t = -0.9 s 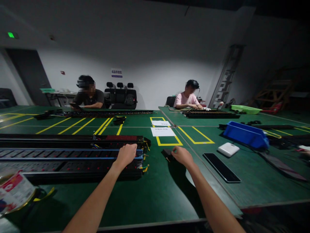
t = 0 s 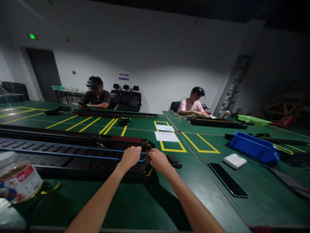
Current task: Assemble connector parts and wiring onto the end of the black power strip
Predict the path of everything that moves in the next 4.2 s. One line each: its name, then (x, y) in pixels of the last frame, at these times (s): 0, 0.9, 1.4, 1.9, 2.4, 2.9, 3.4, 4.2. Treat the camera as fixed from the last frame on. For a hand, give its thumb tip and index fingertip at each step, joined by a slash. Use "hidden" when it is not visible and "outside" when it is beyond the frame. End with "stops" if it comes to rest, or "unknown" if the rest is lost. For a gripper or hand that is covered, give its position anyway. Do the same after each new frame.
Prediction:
black connector module: (174, 161) (169, 161) (175, 160) (175, 160) (167, 158) (170, 159) (175, 159) (183, 160)
right hand: (148, 158)/(149, 158) (165, 149)/(165, 152) (151, 151)/(152, 155) (152, 152)/(151, 155) (168, 149)/(169, 150) (174, 152)/(174, 153) (162, 151)/(161, 153) (168, 149)/(164, 147)

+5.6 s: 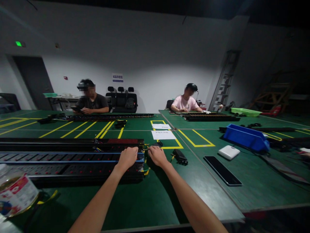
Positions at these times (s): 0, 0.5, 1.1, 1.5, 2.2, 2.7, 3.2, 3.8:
right hand: (149, 150)/(148, 151) (149, 146)/(146, 152) (153, 148)/(153, 148) (148, 152)/(144, 148) (148, 153)/(144, 146) (144, 150)/(142, 150) (142, 147)/(141, 148) (184, 143)/(183, 144)

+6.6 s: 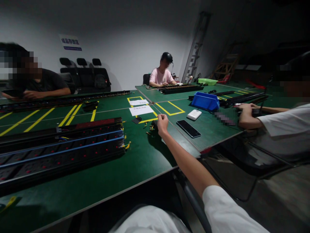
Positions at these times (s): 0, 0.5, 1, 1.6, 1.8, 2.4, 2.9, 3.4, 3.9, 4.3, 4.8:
short yellow-green wire: hidden hidden hidden hidden hidden (146, 127) (145, 127) (133, 134) (132, 136) stops
right hand: (159, 116)/(159, 116) (159, 116)/(158, 116) (158, 116)/(157, 116) (150, 120)/(149, 119) (147, 122)/(146, 123) (145, 130)/(148, 132) (146, 133)/(148, 134) (132, 133)/(135, 137) (132, 135)/(134, 138) (133, 133)/(135, 133) (134, 133)/(135, 132)

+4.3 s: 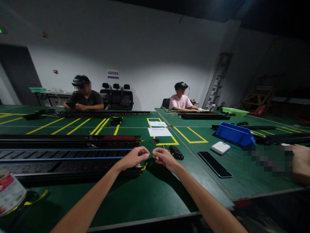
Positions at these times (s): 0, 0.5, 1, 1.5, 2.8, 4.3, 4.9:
short yellow-green wire: (153, 156) (150, 157) (150, 156) (150, 158) (149, 161) stops
left hand: (151, 155)/(150, 156) (144, 145)/(142, 150) (149, 158)/(151, 156) (148, 158)/(151, 158) (141, 162)/(135, 163) (141, 163)/(135, 164) (141, 164)/(134, 165)

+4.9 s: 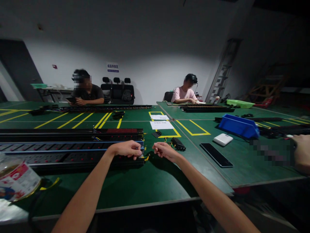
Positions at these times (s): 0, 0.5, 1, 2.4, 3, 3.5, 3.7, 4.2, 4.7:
left hand: (143, 155)/(136, 155) (142, 156)/(136, 156) (139, 152)/(138, 152) (137, 150)/(138, 149) (137, 150)/(137, 148) stops

